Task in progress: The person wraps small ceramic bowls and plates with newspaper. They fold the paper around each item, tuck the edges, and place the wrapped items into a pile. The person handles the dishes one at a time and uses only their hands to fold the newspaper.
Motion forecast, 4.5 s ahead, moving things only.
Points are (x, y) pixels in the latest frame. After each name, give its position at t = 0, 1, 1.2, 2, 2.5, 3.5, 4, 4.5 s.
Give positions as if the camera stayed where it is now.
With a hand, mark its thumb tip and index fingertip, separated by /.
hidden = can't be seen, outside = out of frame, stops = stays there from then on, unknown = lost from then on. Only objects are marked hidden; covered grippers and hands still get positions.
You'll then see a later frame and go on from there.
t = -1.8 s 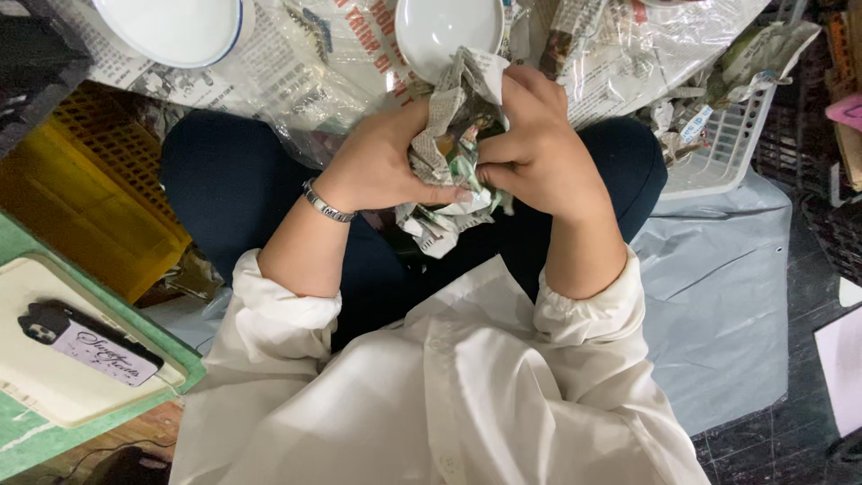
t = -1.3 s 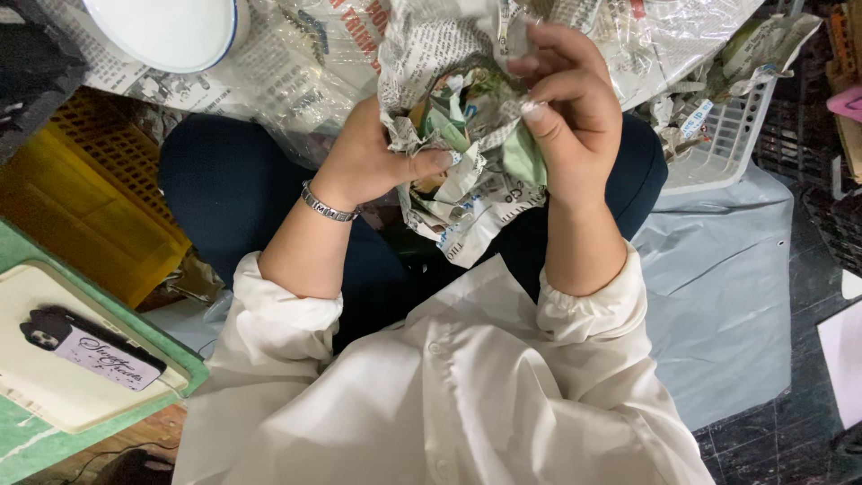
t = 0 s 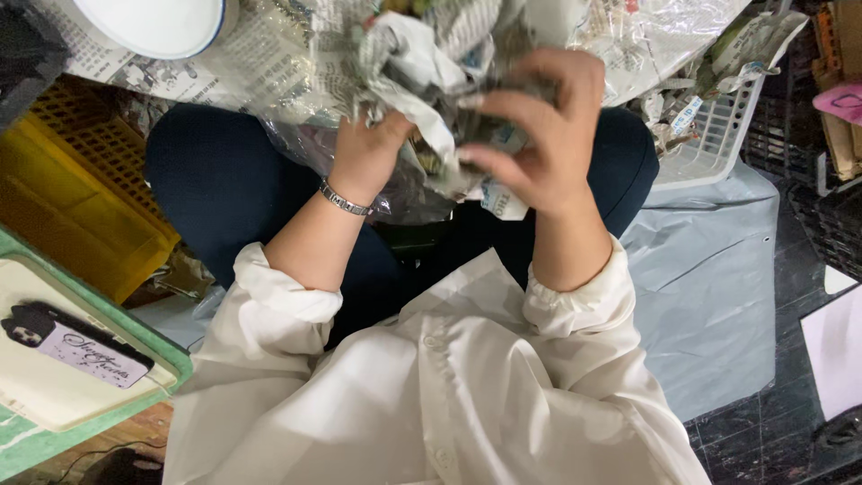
crumpled newspaper sheet: (438, 88) (390, 66) (418, 70) (393, 6) (483, 14) (317, 52) (317, 20) (404, 26)
clear drinking glass: hidden (508, 87) (557, 65) (508, 46) (466, 60) (700, 63) hidden hidden
left hand: (412, 115)/(406, 92) (385, 87)/(384, 63) (410, 91)/(418, 66) (403, 34)/(431, 26) (441, 92)/(451, 72) (294, 87)/(305, 56) (295, 63)/(301, 39) (387, 94)/(379, 78)
right hand: (463, 167)/(503, 98) (491, 135)/(578, 67) (508, 106)/(504, 98) (466, 110)/(394, 90) (459, 110)/(388, 118) (624, 114)/(828, 81) unknown

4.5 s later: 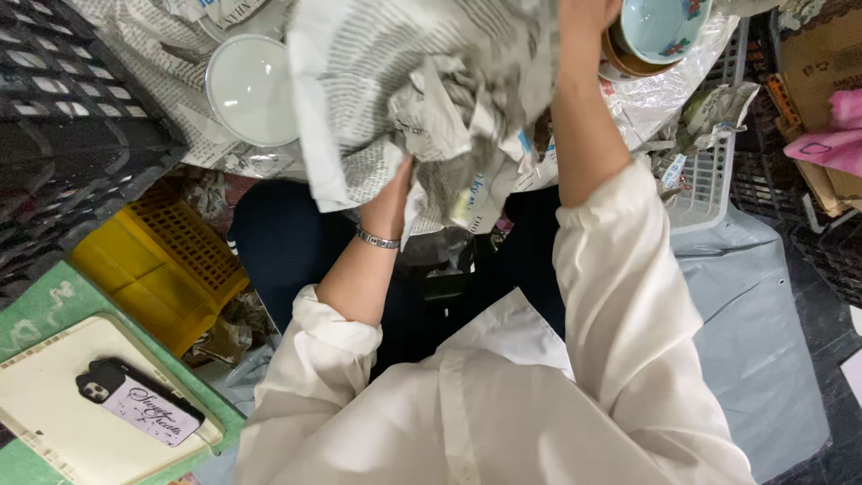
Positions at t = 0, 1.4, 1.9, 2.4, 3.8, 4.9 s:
crumpled newspaper sheet: (420, 108) (674, 340) (561, 267) (581, 296) (548, 302) (585, 281)
left hand: (409, 157)/(402, 147) (581, 325)/(617, 272) (541, 260)/(532, 225) (520, 254)/(525, 203) (504, 243)/(514, 208) (587, 364)/(611, 342)
right hand: (556, 4)/outside (758, 373)/(860, 418) (633, 298)/(640, 285) (663, 350)/(674, 331) (617, 312)/(623, 295) (602, 316)/(626, 278)

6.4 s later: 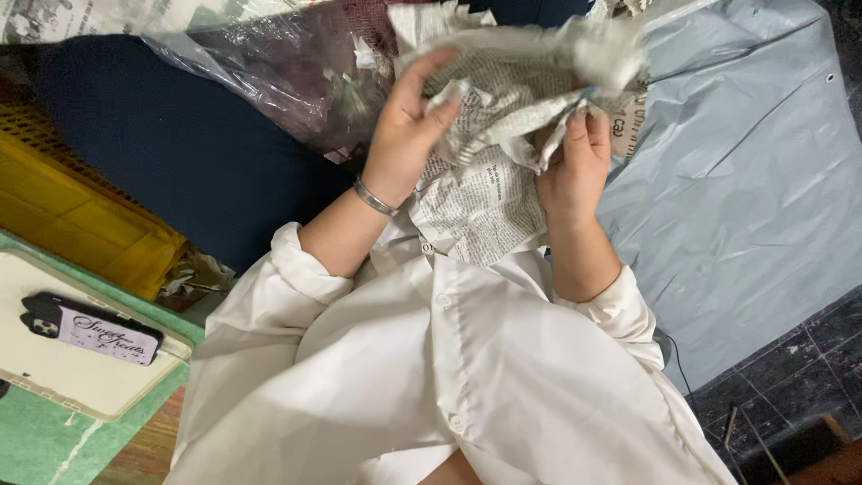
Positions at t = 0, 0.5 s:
crumpled newspaper sheet: (512, 121) (487, 117)
left hand: (449, 101)/(449, 62) (507, 202)/(498, 99)
right hand: (579, 117)/(569, 118) (528, 160)/(514, 140)

